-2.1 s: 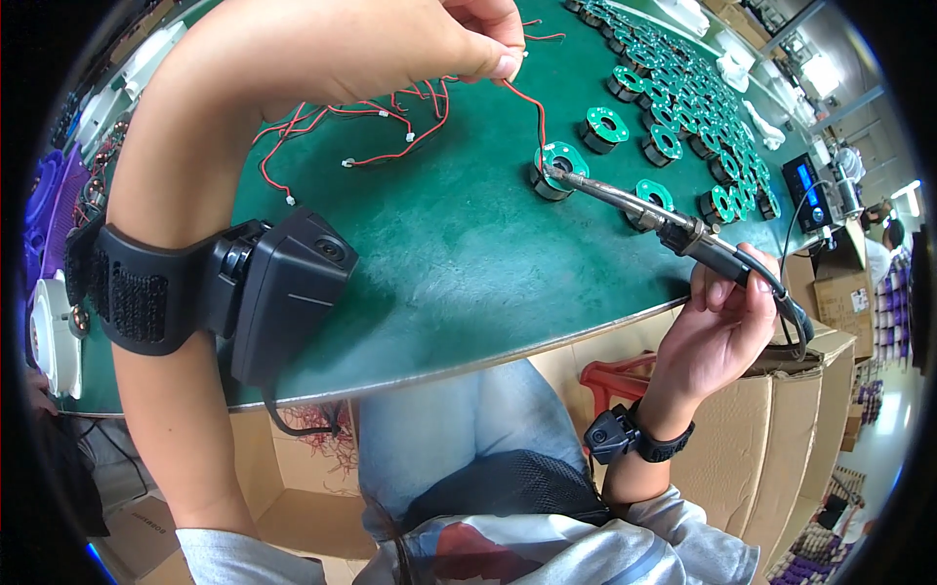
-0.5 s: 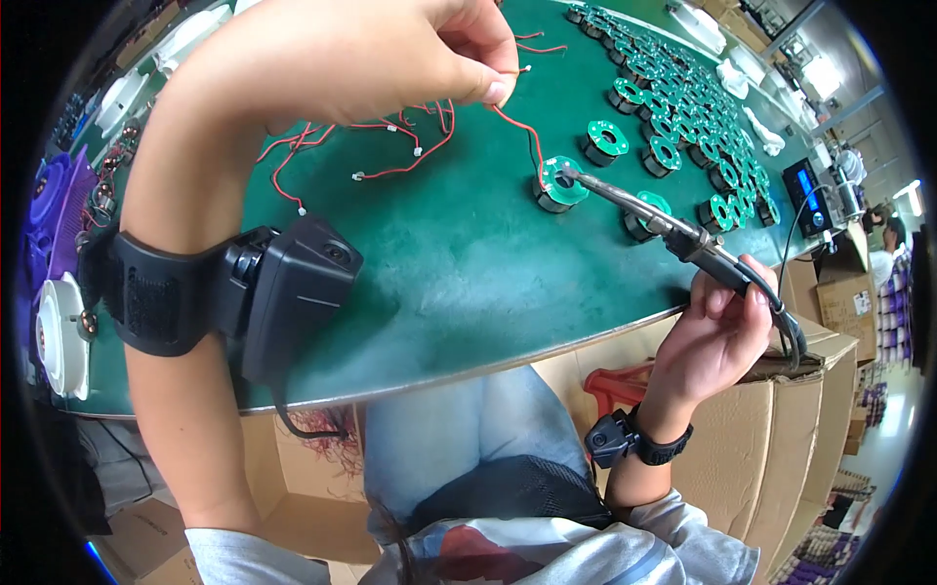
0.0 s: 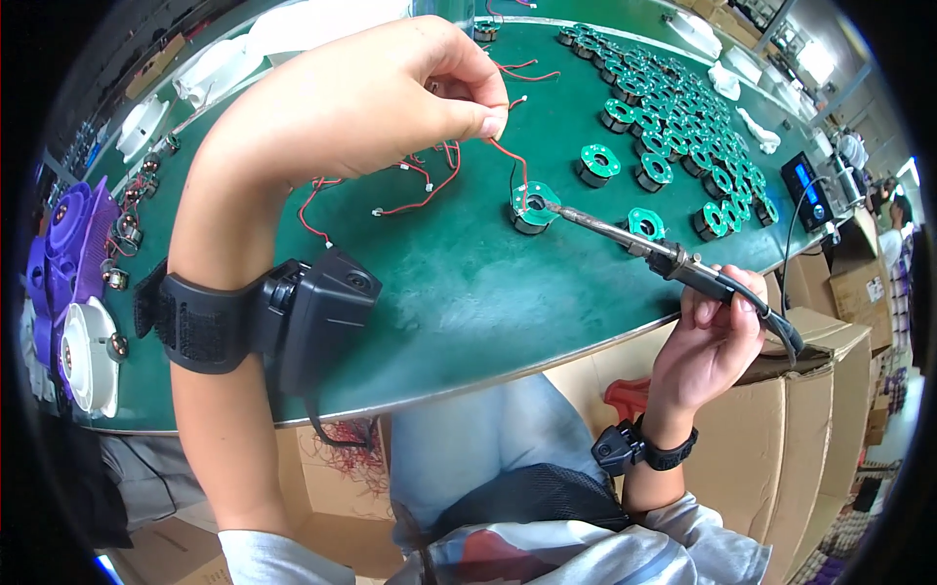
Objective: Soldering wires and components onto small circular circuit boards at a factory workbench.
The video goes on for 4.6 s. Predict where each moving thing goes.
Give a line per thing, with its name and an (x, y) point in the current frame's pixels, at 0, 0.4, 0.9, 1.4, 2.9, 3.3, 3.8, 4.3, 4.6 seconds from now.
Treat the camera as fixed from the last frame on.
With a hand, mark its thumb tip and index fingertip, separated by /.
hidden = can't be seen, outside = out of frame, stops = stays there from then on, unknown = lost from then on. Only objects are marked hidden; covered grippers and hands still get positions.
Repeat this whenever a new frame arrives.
soldering iron: (674, 263) (664, 270) (657, 268) (661, 261) (758, 313) (765, 309) (773, 350) (773, 354) (781, 342)
left hand: (487, 125)/(471, 128) (511, 123)/(486, 119) (514, 121)/(483, 129) (508, 122)/(484, 126) (266, 294)/(254, 250) (356, 334)/(341, 322) (353, 364)/(340, 343) (378, 384)/(343, 340) (418, 395)/(345, 338)
right hand: (748, 299)/(733, 272) (739, 302)/(723, 278) (727, 293)/(714, 270) (734, 293)/(720, 268) (787, 346)/(782, 326) (792, 346)/(787, 333) (797, 369)/(795, 361) (800, 370)/(795, 365) (809, 364)/(806, 353)

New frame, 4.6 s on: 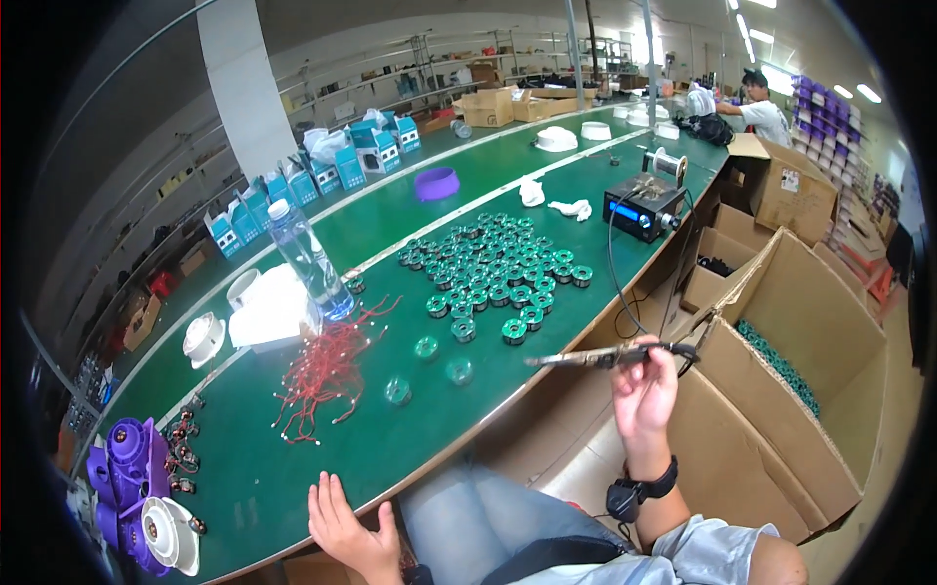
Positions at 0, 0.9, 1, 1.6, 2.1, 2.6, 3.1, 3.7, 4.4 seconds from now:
soldering iron: (612, 357) (645, 318) (663, 310) (636, 318) (640, 333) (623, 343) (617, 347) (507, 389) (533, 380)
green ring circuit board: (397, 390) (397, 390) (397, 390) (459, 373) (462, 358) (461, 340) (461, 305) hidden hidden
green ring circuit board: (426, 348) (426, 348) (426, 348) (445, 352) (448, 341) (442, 333) (443, 302) hidden hidden
left hand: (381, 504)/(333, 483) (439, 439)/(357, 408) (446, 425)/(367, 396) (491, 378)/(410, 349) (475, 424)/(434, 383) (481, 406)/(486, 353) (482, 365)/(482, 316) (278, 489)/(268, 512) (305, 405)/(291, 343)
right hand: (655, 347)/(643, 344) (682, 312)/(671, 314) (687, 310)/(678, 312) (677, 311)/(663, 304) (679, 325)/(664, 314) (664, 325)/(651, 323) (660, 330)/(646, 328) (541, 363)/(536, 362) (573, 361)/(561, 358)

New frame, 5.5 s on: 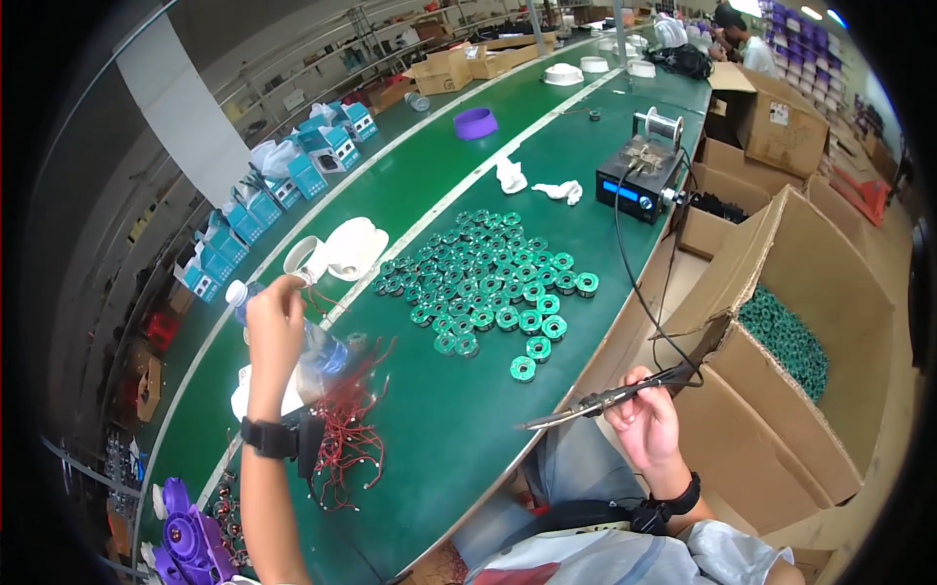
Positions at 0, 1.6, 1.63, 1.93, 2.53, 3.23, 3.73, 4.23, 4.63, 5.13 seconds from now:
soldering iron: (603, 401) (534, 424) (533, 421) (549, 407) (587, 378) (543, 401) (555, 405) (558, 401) (544, 407) (543, 397)
green ring circuit board: hidden (432, 439) (432, 439) (433, 438) (372, 352) (359, 298) stops
left hand: (296, 295)/(302, 287) (391, 463)/(385, 466) (391, 463)/(386, 465) (375, 443)/(372, 448) (306, 327)/(309, 337) (315, 350)/(308, 356) (269, 556)/(260, 554) (238, 509)/(227, 495) (243, 509)/(237, 501) (223, 497)/(221, 495)
right hand: (647, 382)/(635, 382) (575, 415)/(573, 407) (576, 414)/(574, 406) (592, 400)/(590, 390) (631, 365)/(626, 360) (579, 412)/(575, 390) (588, 395)/(586, 383) (582, 386)/(578, 377) (570, 392)/(569, 384) (572, 384)/(568, 377)

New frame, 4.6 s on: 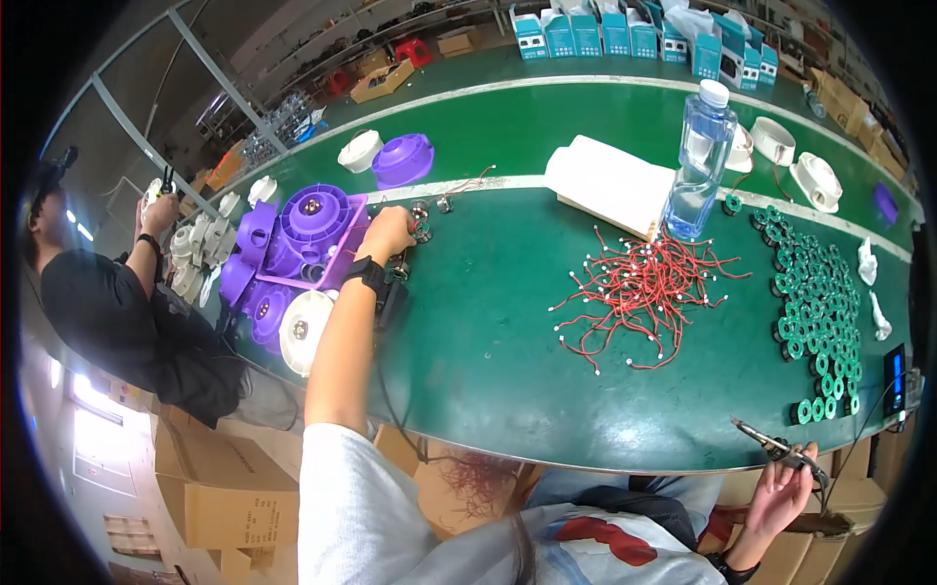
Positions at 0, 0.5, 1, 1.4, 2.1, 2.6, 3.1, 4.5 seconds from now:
green ring board with red wire: hidden (410, 269) (410, 269) (410, 269) (410, 268) (474, 256) (477, 264) (477, 264)
green ring board with red wire: hidden (423, 240) (424, 227) (425, 227) (425, 229) (500, 248) (515, 256) (515, 256)
left hand: (408, 243)/(408, 231) (408, 218)/(407, 215) (416, 222)/(411, 221) (422, 225)/(418, 225) (416, 205)/(412, 206) (478, 230)/(477, 223) (453, 194)/(450, 187) (464, 199)/(465, 196)

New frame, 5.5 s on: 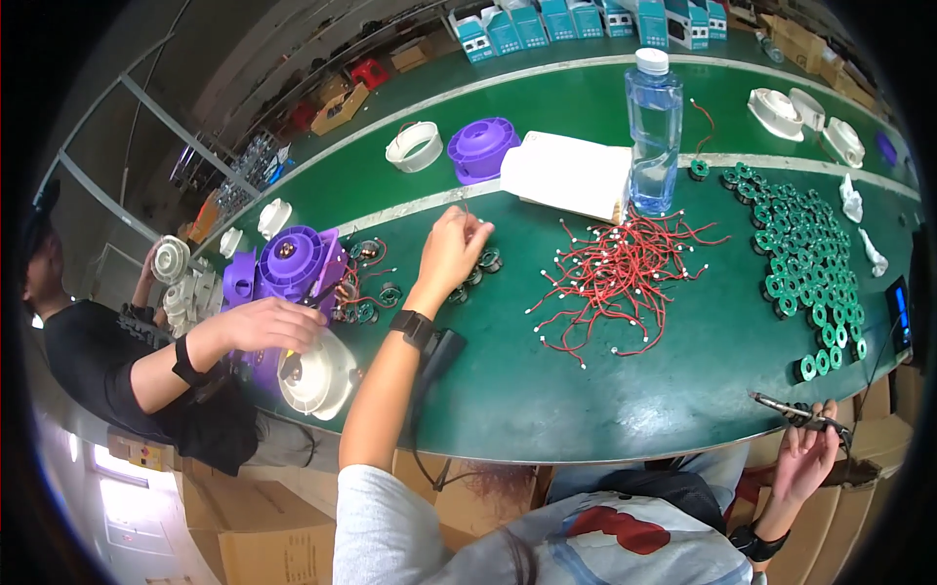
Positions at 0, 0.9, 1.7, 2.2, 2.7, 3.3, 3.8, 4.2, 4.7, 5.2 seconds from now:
soldering iron: (801, 415) (814, 430) (851, 413) (847, 372) (850, 366) (853, 374) (852, 379) (833, 404) (800, 426) (787, 415)
green ring board with red wire: (457, 292) (641, 376) (653, 385) (653, 385) (653, 385) (653, 385) (653, 385) (653, 385) hidden hidden
green ring board with red wire: (489, 260) (675, 377) (724, 383) (724, 383) (724, 383) (724, 383) (724, 383) (724, 383) (729, 381) (719, 377)
green ring board with red wire: (473, 275) hidden (679, 376) (679, 376) (679, 376) (679, 376) (679, 376) (679, 376) hidden hidden
green ring board with red wire: hidden (361, 377) (361, 377) (362, 377) (364, 378) (422, 340) stops
left hand: (493, 233)/(474, 228) (681, 297)/(653, 333) (455, 327)/(430, 311) (356, 381)/(352, 363) (353, 388)/(349, 374) (398, 357)/(379, 334) (406, 344)/(389, 314) (548, 407)/(544, 395) (718, 376)/(719, 368) (707, 369)/(707, 363)
right hand: (830, 425)/(828, 412) (842, 437)/(837, 430) (865, 426)/(856, 434) (865, 391)/(858, 397) (868, 383)/(861, 376) (870, 395)/(860, 408) (870, 398)/(861, 413) (858, 416)/(855, 406) (832, 440)/(832, 429) (819, 431)/(821, 423)

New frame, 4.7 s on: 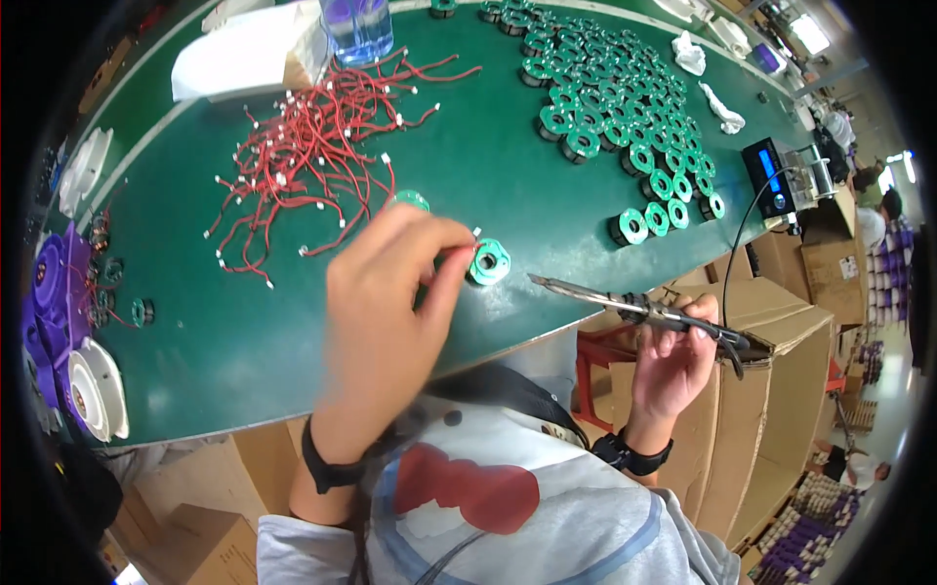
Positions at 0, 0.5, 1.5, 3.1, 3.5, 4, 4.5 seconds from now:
soldering iron: (641, 309) (615, 297) (590, 301) (598, 300) (588, 297) (584, 297) (580, 297)
green ring board with red wire: (488, 262) (464, 260) (460, 265) stops
left hand: (462, 259)/(457, 246) (434, 251)/(427, 243) (427, 257)/(421, 251) (410, 274)/(402, 262) stops
right hand: (701, 328)/(696, 313) (676, 321)/(676, 308) (656, 323)/(656, 309) (670, 324)/(670, 308) (655, 322)/(656, 302) unknown

